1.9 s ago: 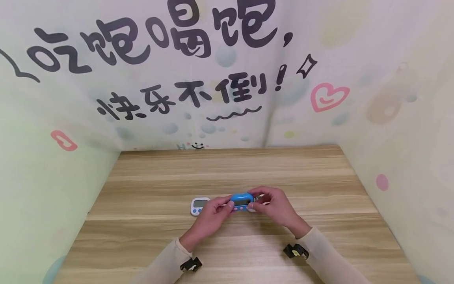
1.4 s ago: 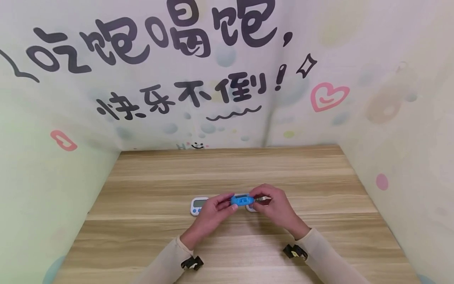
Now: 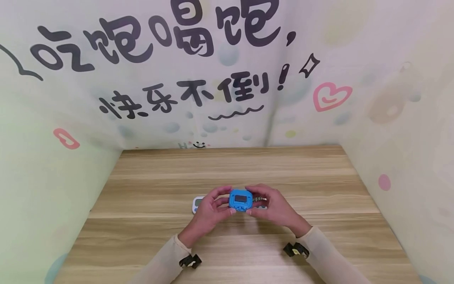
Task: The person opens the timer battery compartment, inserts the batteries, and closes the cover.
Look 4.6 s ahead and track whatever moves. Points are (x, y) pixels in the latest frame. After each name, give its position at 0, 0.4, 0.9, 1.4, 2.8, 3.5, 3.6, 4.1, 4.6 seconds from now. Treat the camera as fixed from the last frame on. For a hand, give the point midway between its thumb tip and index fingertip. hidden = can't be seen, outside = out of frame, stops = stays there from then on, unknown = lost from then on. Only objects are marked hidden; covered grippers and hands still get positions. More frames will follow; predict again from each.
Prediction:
blue digital timer: (240, 200) (240, 198) (241, 199) (242, 201) (246, 208) (241, 205) (241, 205) (239, 203) (236, 203)
blue battery cover: hidden hidden hidden hidden (253, 208) (253, 205) (254, 205) (263, 217) (270, 228)
left hand: (233, 199) (229, 196) (237, 200) (239, 201) (243, 206) (239, 203) (238, 203) (236, 203) (233, 202)
right hand: (245, 199) (245, 199) (247, 204) (249, 197) (249, 204) (250, 201) (251, 201) (260, 213) (267, 224)

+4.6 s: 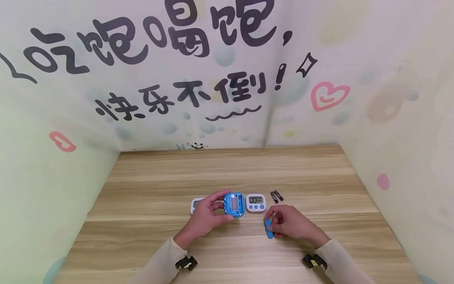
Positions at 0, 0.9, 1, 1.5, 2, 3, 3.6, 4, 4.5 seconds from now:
black AAA battery: (274, 196) (274, 196) (274, 196) (274, 196) (275, 198) (264, 195) (249, 205) (246, 207) (247, 209)
right hand: (266, 225) (271, 212) (272, 206) (273, 198) (271, 199) (261, 196) (247, 205) (245, 209) (245, 211)

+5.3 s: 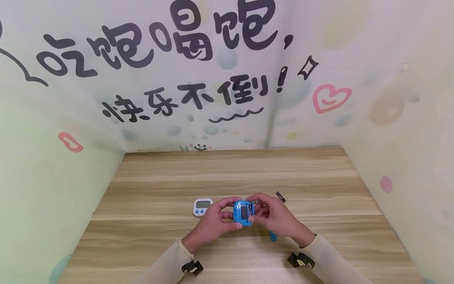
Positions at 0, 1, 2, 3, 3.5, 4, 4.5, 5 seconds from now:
blue battery cover: (273, 236) (273, 236) (272, 228) (260, 213) (253, 211) stops
right hand: (246, 210) (266, 219) (266, 230) (258, 209) (251, 208) (251, 209) stops

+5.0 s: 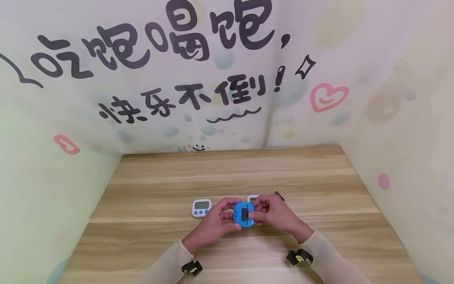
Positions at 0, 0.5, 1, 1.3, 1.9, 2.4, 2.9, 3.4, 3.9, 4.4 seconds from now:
blue digital timer: (244, 215) (243, 209) (244, 208) (244, 207) (245, 204) (248, 204) (248, 204) (245, 207) (242, 206) (237, 205)
left hand: (241, 212) (240, 207) (240, 207) (239, 207) (238, 205) (238, 207) (240, 204) (238, 205) (236, 206) (233, 204)
right hand: (249, 213) (248, 208) (249, 206) (249, 205) (249, 203) (252, 199) (249, 203) (245, 212) (243, 207) (237, 205)

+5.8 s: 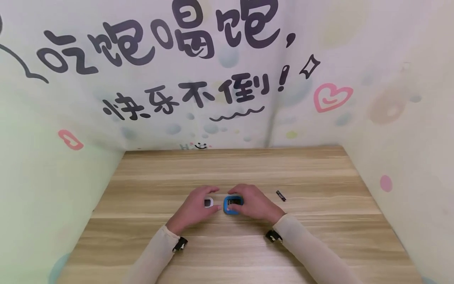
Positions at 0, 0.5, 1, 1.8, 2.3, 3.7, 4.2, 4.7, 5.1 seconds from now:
white digital timer with blank display: (208, 203) (208, 203) (203, 206) (216, 200) (228, 202) (242, 201) stops
left hand: (220, 197) (201, 201) (198, 207) (212, 201) (226, 202) (234, 197) (236, 199) stops
right hand: (228, 200) (212, 200) (208, 206) (221, 200) (234, 201) (247, 202) (248, 203) (247, 200) (248, 197)

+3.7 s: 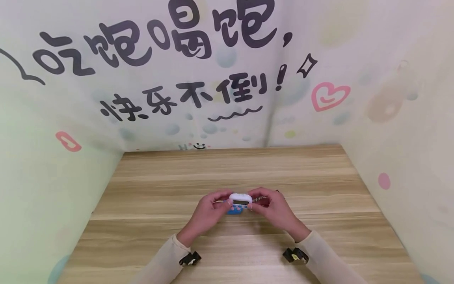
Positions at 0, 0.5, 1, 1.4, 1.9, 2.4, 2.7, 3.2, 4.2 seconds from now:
white digital timer with blank display: (240, 201) (241, 200) (242, 199) (242, 201) (242, 201) (243, 204) (244, 206) (245, 210) (239, 204)
left hand: (233, 197) (235, 199) (235, 200) (235, 200) (232, 197) (238, 202) (240, 203) (241, 206) (235, 201)

